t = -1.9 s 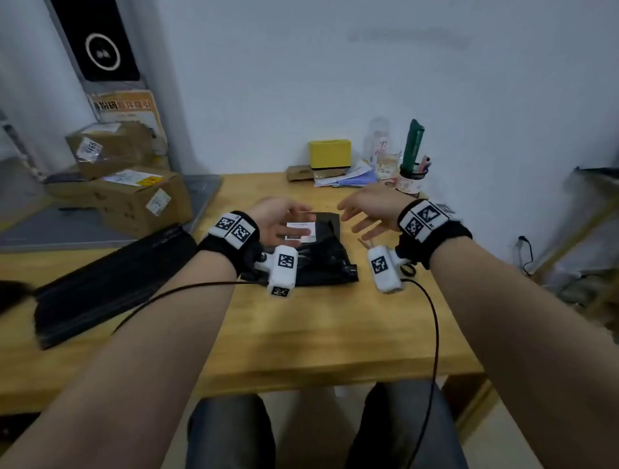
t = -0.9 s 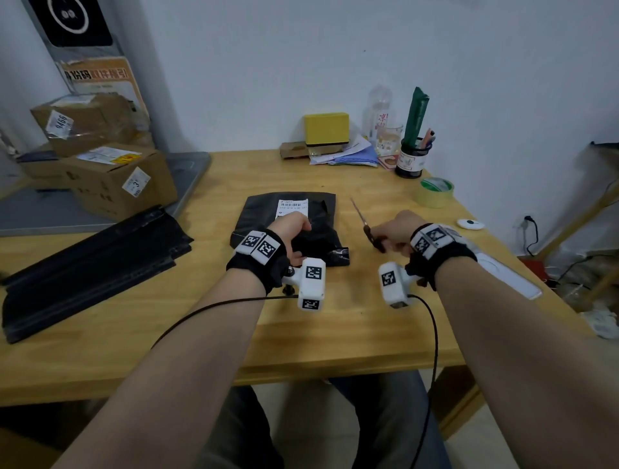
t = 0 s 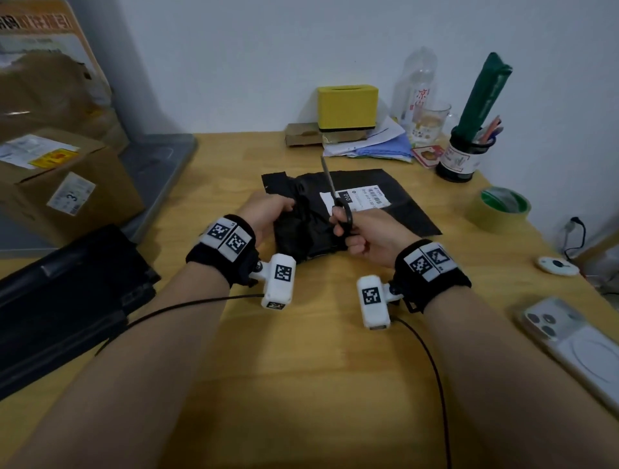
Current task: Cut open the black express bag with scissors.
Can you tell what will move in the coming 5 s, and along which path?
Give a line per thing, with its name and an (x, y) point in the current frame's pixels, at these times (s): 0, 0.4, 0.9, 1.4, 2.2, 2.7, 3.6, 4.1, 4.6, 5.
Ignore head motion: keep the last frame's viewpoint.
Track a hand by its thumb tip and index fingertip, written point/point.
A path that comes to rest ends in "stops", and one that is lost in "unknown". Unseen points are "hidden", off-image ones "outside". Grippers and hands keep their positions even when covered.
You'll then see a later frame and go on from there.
black express bag with white label: (350, 205) (349, 210) (354, 213) (352, 215) (346, 214) (341, 213) (338, 217) stops
black-handled scissors: (338, 200) (338, 211) (357, 240) (355, 280) (320, 287) (308, 275) (303, 275) (304, 272) (301, 268) (300, 263)
left hand: (291, 209)/(296, 205) (284, 235)/(277, 231) (317, 248)/(323, 253) (295, 249)/(294, 253) (300, 252)/(297, 258) (299, 255)/(293, 254) (302, 261)/(302, 253) (300, 264)/(303, 259) (301, 266)/(304, 264) (302, 269)/(305, 265)
right hand: (333, 213)/(333, 222) (331, 214)/(336, 238) (357, 224)/(355, 266) (350, 257)/(358, 300) (319, 272)/(332, 318) (307, 257)/(322, 302) (300, 250)/(318, 292) (297, 247)/(314, 287) (293, 241)/(311, 281) (295, 237)/(311, 278)

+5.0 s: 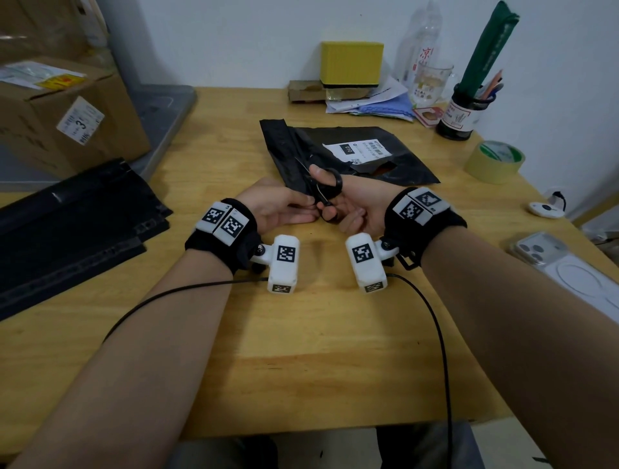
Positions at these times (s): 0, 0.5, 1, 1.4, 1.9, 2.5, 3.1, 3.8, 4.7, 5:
black express bag with white label: (350, 156) (349, 155) (349, 155) (350, 155) (355, 156) (364, 179) (350, 178) stops
black-handled scissors: (317, 186) (315, 180) (314, 179) (312, 179) (315, 181) (350, 213) (372, 166) (375, 167) (371, 166) (369, 167)
black plastic strip: hidden hidden hidden hidden hidden (291, 205) (308, 213) (314, 205) (288, 188) (285, 185)
left hand: (313, 205)/(315, 201) (312, 204)/(315, 201) (311, 207)/(314, 207) (310, 208)/(313, 207) (308, 216)/(310, 215) (300, 247)/(298, 245) (292, 218)/(300, 199) (311, 227)/(326, 207) (291, 210)/(299, 201) (290, 194)/(285, 199)
right hand: (309, 169)/(323, 209) (303, 166)/(320, 204) (304, 165)/(318, 200) (302, 166)/(317, 198) (305, 169)/(321, 202) (353, 204)/(366, 243) (369, 153)/(367, 191) (370, 157)/(367, 191) (369, 158)/(364, 193) (370, 157)/(364, 196)

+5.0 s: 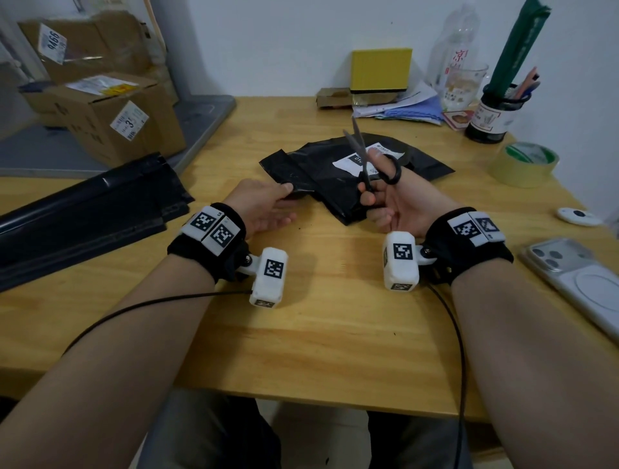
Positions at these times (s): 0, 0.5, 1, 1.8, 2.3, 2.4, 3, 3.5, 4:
black express bag with white label: (350, 172) (361, 167) (360, 167) (355, 168) (351, 161) stops
black-handled scissors: (366, 161) (340, 188) (336, 200) (342, 202) (313, 196) (316, 197) (311, 187) (309, 189) (306, 189)
black plastic strip: (289, 178) (284, 174) (283, 171) (281, 172) (279, 170) (279, 171) (278, 165) (278, 168) (277, 170)
left hand: (292, 187)/(290, 191) (286, 183)/(274, 183) (281, 186)/(292, 175) (285, 187)/(293, 177) (282, 190)/(291, 180) (281, 189)/(292, 180) (294, 187)/(299, 185) stops
right hand: (365, 150)/(361, 190) (344, 179)/(347, 229) (340, 193)/(353, 236) (343, 190)/(352, 229) (305, 181)/(330, 230) (308, 183)/(332, 232) (306, 174)/(329, 216) (299, 177)/(323, 214) (295, 177)/(319, 214)

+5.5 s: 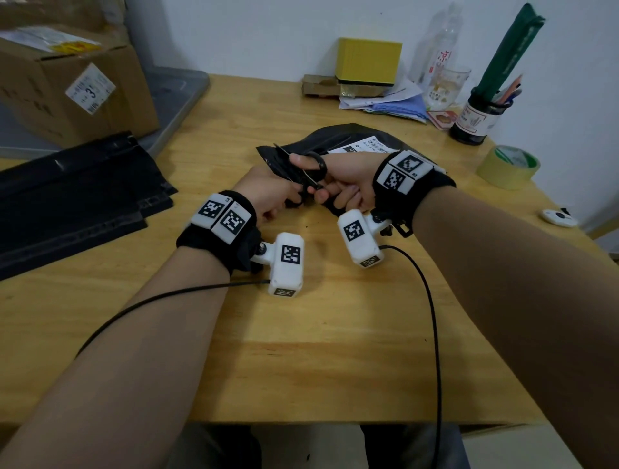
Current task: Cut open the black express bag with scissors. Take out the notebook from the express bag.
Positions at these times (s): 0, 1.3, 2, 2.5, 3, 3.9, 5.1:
black express bag with white label: (353, 145) (377, 171) (377, 171) (377, 171) (377, 171) (365, 159) (325, 151)
black-handled scissors: (306, 173) (388, 129) (439, 217) (446, 204) (453, 189) stops
black plastic strip: (279, 166) (283, 180) (283, 227) (344, 206) (502, 161) (533, 193) (533, 193)
left hand: (297, 198)/(302, 191) (296, 191)/(296, 187) (296, 220)/(293, 215) (319, 202)/(307, 194) (367, 157)/(356, 145) (293, 159)/(309, 144) (297, 177)/(297, 166)
right hand: (288, 160)/(314, 191) (374, 145)/(374, 156) (421, 203)/(422, 199) (354, 183)/(357, 209) (473, 165)/(460, 175) (378, 148)/(384, 161) (342, 162)/(331, 179)

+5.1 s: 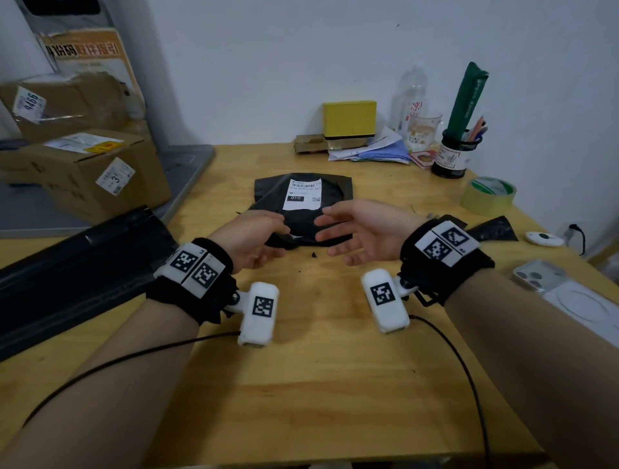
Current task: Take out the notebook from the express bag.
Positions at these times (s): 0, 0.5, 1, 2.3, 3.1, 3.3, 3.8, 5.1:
black express bag with white label: (303, 206) (308, 204) (298, 207) (303, 202) (305, 189) (308, 190) (320, 198) (285, 187)
left hand: (286, 228)/(286, 218) (292, 186)/(300, 182) (254, 214)/(258, 208) (276, 215)/(268, 218) (280, 212)/(273, 212) (280, 210)/(273, 209) (285, 209)/(282, 213) (243, 198)/(249, 205)
right hand: (323, 212)/(316, 227) (314, 225)/(301, 225) (331, 233)/(331, 226) (341, 208)/(342, 217) (342, 216)/(341, 215) (340, 211)/(335, 215) (353, 205)/(354, 205) (365, 193)/(364, 202)

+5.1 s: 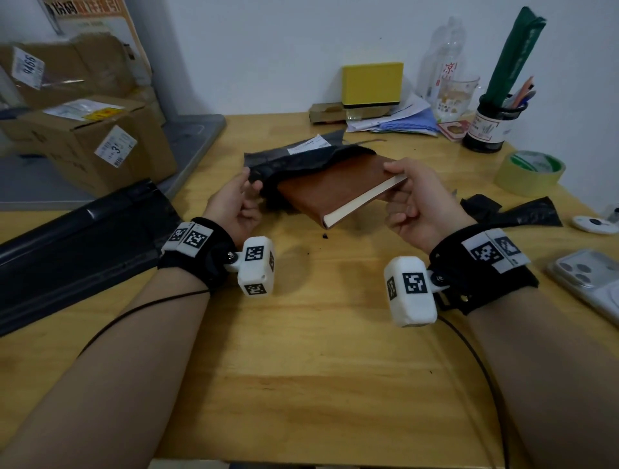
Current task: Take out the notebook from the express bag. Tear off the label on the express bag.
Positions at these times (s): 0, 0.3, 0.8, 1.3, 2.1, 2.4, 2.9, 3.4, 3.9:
black express bag with white label: (295, 160) (304, 157) (303, 152) (288, 170) (310, 168) (307, 176) (321, 184) (320, 185) (315, 192)
brown notebook: (339, 186) (350, 176) (350, 175) (360, 156) (383, 121) (420, 132) (421, 151) (420, 156) (419, 139)
left hand: (249, 172)/(256, 179) (271, 175)/(267, 193) (267, 168)/(268, 173) (261, 177)/(267, 175) (266, 194)/(266, 192) (266, 207)/(263, 206) (262, 207)/(267, 212) (259, 212)/(258, 217) (249, 192)/(244, 193)
right hand: (385, 167)/(383, 177) (392, 162)/(393, 172) (408, 149)/(401, 164) (431, 145)/(422, 161) (443, 138)/(426, 145) (441, 151)/(433, 156) (440, 158)/(432, 163) (448, 142)/(431, 161) (411, 143)/(391, 144)

